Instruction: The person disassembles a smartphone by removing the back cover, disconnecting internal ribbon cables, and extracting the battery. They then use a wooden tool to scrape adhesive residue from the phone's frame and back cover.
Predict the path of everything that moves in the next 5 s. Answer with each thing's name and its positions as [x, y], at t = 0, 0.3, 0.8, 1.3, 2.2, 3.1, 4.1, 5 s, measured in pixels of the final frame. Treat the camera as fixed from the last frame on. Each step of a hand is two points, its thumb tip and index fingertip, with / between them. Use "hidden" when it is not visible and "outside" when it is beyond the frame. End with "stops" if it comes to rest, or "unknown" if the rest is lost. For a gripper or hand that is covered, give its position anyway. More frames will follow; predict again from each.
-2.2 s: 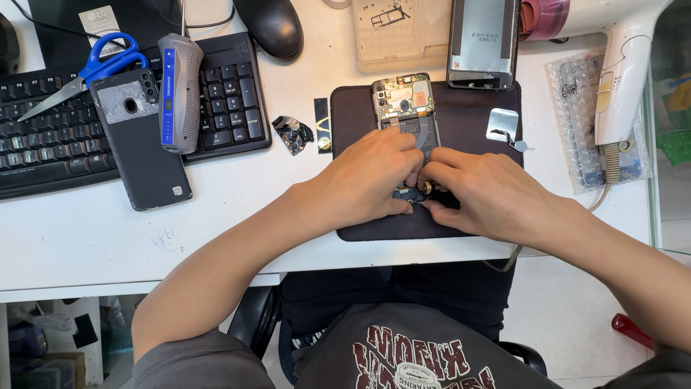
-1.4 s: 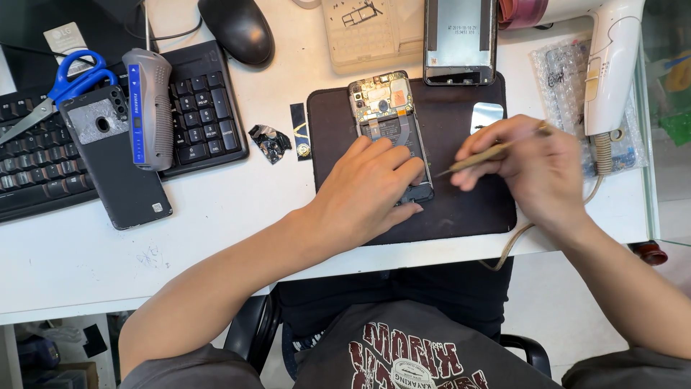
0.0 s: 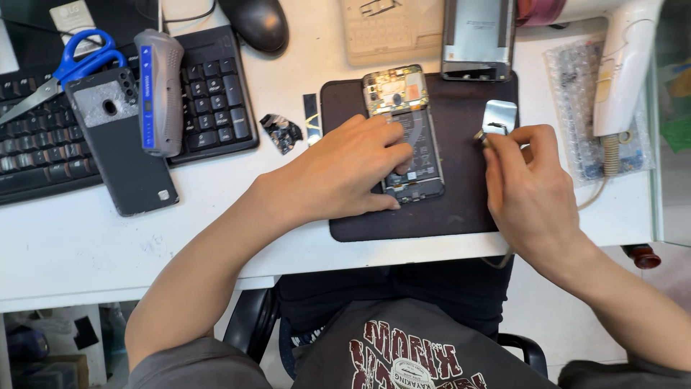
opened smartphone: [406, 134] [404, 128] [488, 149] [462, 201] [476, 169] [474, 165] [457, 159] [454, 156]
brass precision screwdriver: [482, 138] [502, 111] [625, 158] stops
curved metal tweezers: hidden hidden hidden hidden outside [490, 240] [477, 236] [483, 232]
left hand: [391, 207]/[395, 172] [417, 213]/[407, 188] [481, 222]/[461, 209] [567, 315]/[547, 304] [465, 220]/[448, 216] [419, 229]/[450, 196] [419, 225]/[444, 193] [424, 229]/[430, 202]
right hand: [486, 156]/[489, 140] [498, 124]/[509, 120] outside [642, 116]/[657, 108] [684, 235]/outside [485, 243]/[482, 225] [475, 243]/[472, 225] [476, 236]/[473, 217]

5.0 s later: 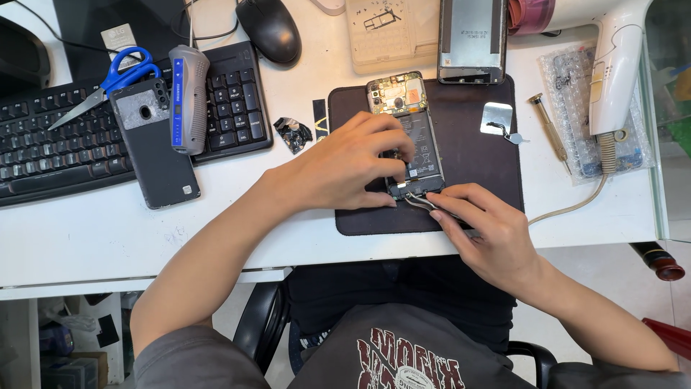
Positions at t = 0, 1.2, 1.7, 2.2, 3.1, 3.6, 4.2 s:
curved metal tweezers: [441, 210] [418, 226] [404, 230] [411, 226] [497, 159] [482, 137] [499, 157]
small black speaker module: [416, 188] [399, 113] [363, 114] [346, 134] hidden hidden hidden
left hand: [387, 208]/[390, 182] [369, 110]/[364, 105] [349, 95]/[340, 97] [341, 117]/[334, 114] [381, 141]/[366, 131] [382, 142]/[364, 133] [372, 134]/[365, 131]
right hand: [435, 214]/[430, 195] [431, 223]/[410, 199] [417, 219]/[407, 196] [414, 228]/[399, 196] [484, 164]/[491, 150] [483, 152]/[486, 129] [383, 192]/[441, 128]

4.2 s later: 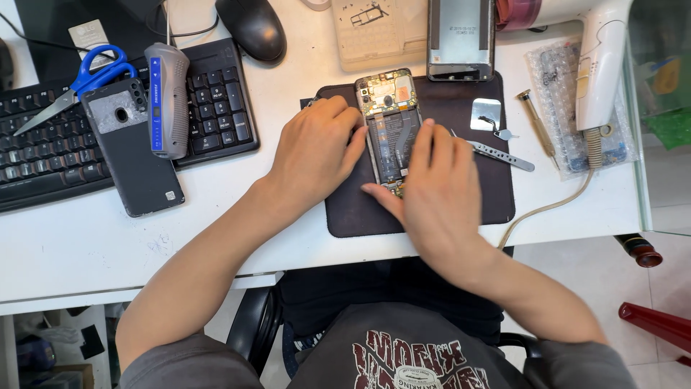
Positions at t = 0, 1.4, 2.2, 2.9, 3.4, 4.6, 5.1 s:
opened smartphone: [393, 132] [401, 143] [389, 177] [418, 185] [423, 181] [416, 167] [410, 166]
thin shiny metal pry card: [486, 115] [486, 115] [486, 115] [485, 120] [484, 119] [443, 134] [433, 129]
left hand: [362, 133]/[354, 129] [414, 178]/[389, 94] [395, 224]/[391, 129] [414, 222]/[405, 156] [385, 205]/[384, 159] [389, 201]/[390, 140] [391, 198]/[390, 141]
right hand: [374, 191]/[431, 126] [380, 206]/[409, 136] [491, 168]/[499, 138] [483, 153]/[485, 117] [485, 135]/[491, 122] [450, 154]/[455, 142] [445, 150]/[446, 138]

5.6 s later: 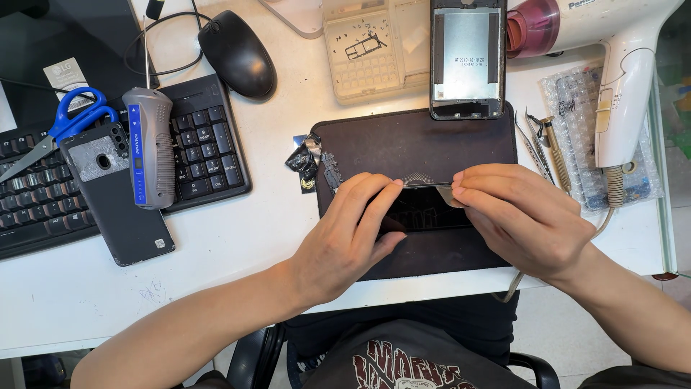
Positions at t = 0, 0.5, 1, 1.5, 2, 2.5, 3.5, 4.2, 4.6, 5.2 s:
opened smartphone: [419, 207] [421, 211] [419, 210] [418, 213] [413, 216] [417, 220] [421, 219] [425, 220] stops
thin shiny metal pry card: [449, 196] [449, 210] [447, 208] [441, 213] [428, 215] [422, 216] [425, 193] [433, 193] [424, 205] [428, 205]
left hand: [399, 239]/[399, 184] [396, 237]/[407, 186] [396, 236]/[408, 187] [395, 236]/[408, 191] [398, 237]/[402, 190] [400, 234]/[403, 207] [398, 235]/[390, 206] [398, 231]/[391, 204] [402, 231]/[391, 207] [399, 229]/[389, 210]
right hand: [458, 193]/[461, 184] [448, 206]/[456, 199] [451, 202]/[450, 194] [447, 204]/[443, 196] [438, 210]/[430, 200] [425, 210]/[425, 202] [420, 207]/[420, 191] [428, 209]/[425, 196] [446, 223]/[442, 199] [462, 227]/[454, 204]

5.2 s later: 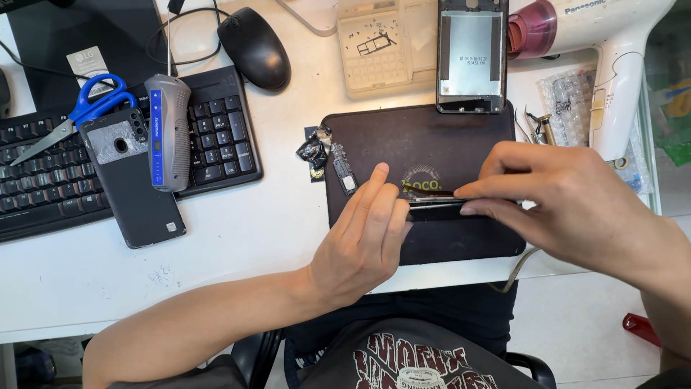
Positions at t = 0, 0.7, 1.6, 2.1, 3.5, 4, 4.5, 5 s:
opened smartphone: [436, 209] [440, 210] [441, 204] [438, 215] [445, 205] [437, 207] [430, 209] [431, 172]
thin shiny metal pry card: [434, 194] [470, 199] [573, 140] hidden hidden hidden hidden hidden
narrow black and gold pry strip: [315, 159] [315, 159] [315, 159] [315, 159] [311, 170] [395, 199] [412, 178] [429, 157]
left hand: [407, 217]/[398, 198] [407, 217]/[393, 198] [388, 228]/[379, 195] [377, 229]/[389, 216] [383, 220]/[386, 205] [392, 218]/[385, 208] [395, 224]/[386, 185] [394, 198]/[367, 142]
right hand: [467, 216]/[459, 194] [498, 221]/[477, 196] [556, 157]/[558, 124] [476, 200]/[458, 163] [312, 170]/[310, 151] [430, 197]/[420, 182] [404, 191]/[390, 174] [442, 140]/[431, 120]

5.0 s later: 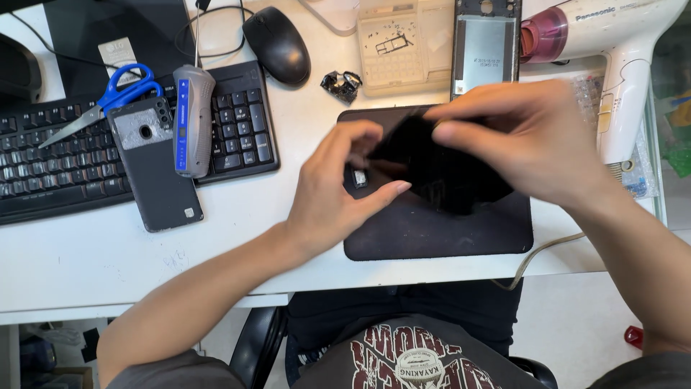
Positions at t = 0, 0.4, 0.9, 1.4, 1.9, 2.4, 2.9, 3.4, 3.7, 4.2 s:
opened smartphone: [437, 164] [408, 180] [407, 193] [415, 202] [419, 206] [420, 214] [418, 218] [411, 224] [402, 230] [397, 236]
narrow black and gold pry strip: [436, 151] [449, 136] [446, 147] [442, 161] [449, 162] [441, 167] [458, 169] [450, 180] [450, 187] [445, 191]
left hand: [402, 190]/[378, 136] [369, 192]/[440, 166] [366, 165]/[436, 183] [381, 177]/[435, 210] [391, 176]/[432, 227] [399, 177]/[418, 239] [402, 178]/[409, 241] [407, 183]/[396, 252] [409, 190]/[389, 259] [410, 190]/[379, 264]
right hand: [448, 134]/[438, 116] [449, 147]/[448, 136] [481, 146]/[477, 136] [453, 161]/[453, 148] [475, 154]/[466, 143] [474, 158]/[455, 153] [487, 156]/[462, 159] [479, 167]/[454, 172] [478, 176]/[453, 186] [459, 182]/[440, 191]

